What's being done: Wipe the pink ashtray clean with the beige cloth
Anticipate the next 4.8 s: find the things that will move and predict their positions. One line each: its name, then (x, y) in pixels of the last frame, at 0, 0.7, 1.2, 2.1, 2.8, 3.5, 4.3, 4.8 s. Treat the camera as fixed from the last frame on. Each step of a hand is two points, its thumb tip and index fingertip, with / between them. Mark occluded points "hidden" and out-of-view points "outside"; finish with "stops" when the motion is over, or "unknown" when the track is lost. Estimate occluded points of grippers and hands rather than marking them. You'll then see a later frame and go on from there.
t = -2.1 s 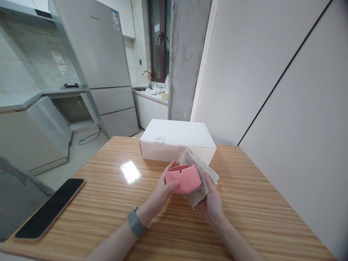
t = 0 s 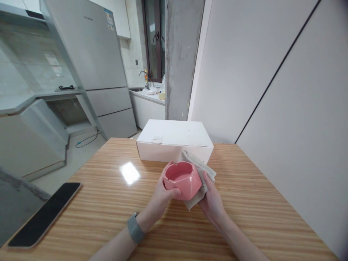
pink ashtray: (182, 180) (178, 175) (185, 175) (181, 176) (182, 174) (182, 176) (178, 174) (183, 179)
left hand: (181, 190)/(172, 161) (179, 181)/(170, 164) (177, 176)/(179, 167) (173, 175)/(175, 163) (172, 171)/(175, 165) (180, 181)/(172, 165) (168, 168)/(175, 167) (175, 177)/(176, 167)
right hand: (204, 169)/(192, 165) (199, 177)/(194, 170) (203, 168)/(197, 164) (199, 176)/(195, 169) (201, 171)/(197, 165) (203, 169)/(194, 165) (198, 176)/(196, 169) (202, 171)/(194, 168)

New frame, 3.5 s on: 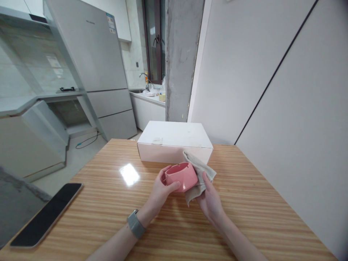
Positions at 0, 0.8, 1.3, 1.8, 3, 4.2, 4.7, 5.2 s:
left hand: (180, 182)/(172, 166) (167, 169)/(174, 167) (175, 177)/(176, 168) (171, 172)/(174, 166) (173, 176)/(174, 167) (175, 178)/(173, 163) (171, 175)/(173, 163) (178, 181)/(167, 162)
right hand: (202, 170)/(193, 166) (197, 177)/(195, 170) (201, 171)/(194, 168) (196, 177)/(194, 171) (201, 175)/(194, 169) (203, 171)/(196, 167) (201, 174)/(194, 167) (197, 175)/(191, 170)

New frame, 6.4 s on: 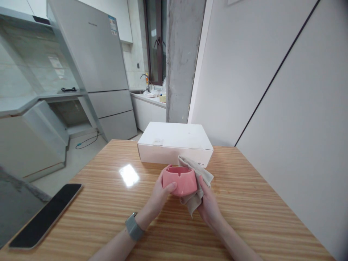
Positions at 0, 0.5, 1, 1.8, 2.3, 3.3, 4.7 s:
pink ashtray: (180, 181) (176, 178) (183, 179) (176, 177) (182, 175) (174, 176) (174, 177)
left hand: (176, 182)/(172, 164) (175, 177)/(165, 163) (176, 181)/(173, 164) (179, 182)/(167, 165) (173, 175)/(173, 165) (178, 181)/(163, 163) (176, 181)/(163, 161)
right hand: (199, 174)/(190, 170) (195, 179)/(191, 174) (202, 173)/(193, 167) (195, 179)/(190, 174) (202, 173)/(196, 170) (195, 178)/(188, 175) (195, 182)/(189, 177)

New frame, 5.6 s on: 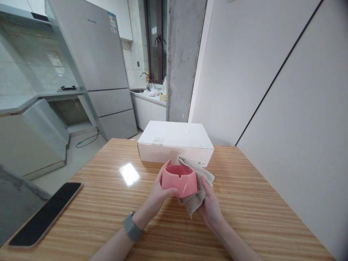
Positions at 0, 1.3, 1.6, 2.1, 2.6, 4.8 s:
pink ashtray: (179, 181) (184, 174) (182, 177) (177, 176) (178, 175) (181, 190)
beige cloth: (200, 185) (204, 178) (204, 180) (198, 182) (199, 178) hidden
left hand: (179, 190)/(170, 160) (173, 175)/(171, 161) (174, 185)/(172, 159) (175, 179)/(168, 160) (169, 172)/(167, 161) (176, 182)/(185, 179)
right hand: (201, 174)/(190, 170) (204, 174)/(200, 169) (205, 176)/(197, 170) (199, 179)/(194, 173) (196, 183)/(196, 175) unknown

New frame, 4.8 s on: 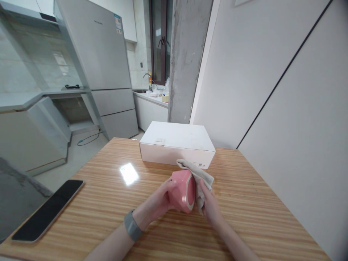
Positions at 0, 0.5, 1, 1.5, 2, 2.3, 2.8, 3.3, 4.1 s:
pink ashtray: (182, 191) (183, 190) (181, 192) (186, 187) (181, 184) (180, 187) (183, 186) (183, 188) (184, 195)
left hand: (177, 183)/(186, 180) (182, 194)/(184, 174) (171, 175)/(184, 180) (185, 197)/(186, 174) (176, 180)/(176, 167) (171, 174)/(183, 174) (185, 199)/(182, 172) (175, 180)/(186, 180) (180, 186)/(186, 181)

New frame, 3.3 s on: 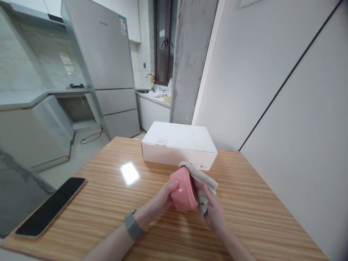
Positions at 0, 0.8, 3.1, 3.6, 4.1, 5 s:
pink ashtray: (184, 189) (185, 197) (177, 184) (174, 178) (177, 180) (220, 187)
beige cloth: (202, 186) (202, 188) (200, 191) (211, 210) (237, 245) (252, 252)
left hand: (176, 181)/(187, 181) (181, 187)/(187, 182) (174, 175)/(184, 175) (173, 174)/(171, 164) (175, 175)/(174, 167) (230, 204)/(213, 166)
right hand: (202, 182)/(195, 177) (202, 180)/(195, 176) (206, 186)/(199, 177) (224, 192)/(212, 195) (247, 228)/(238, 219) (288, 226)/(279, 216)

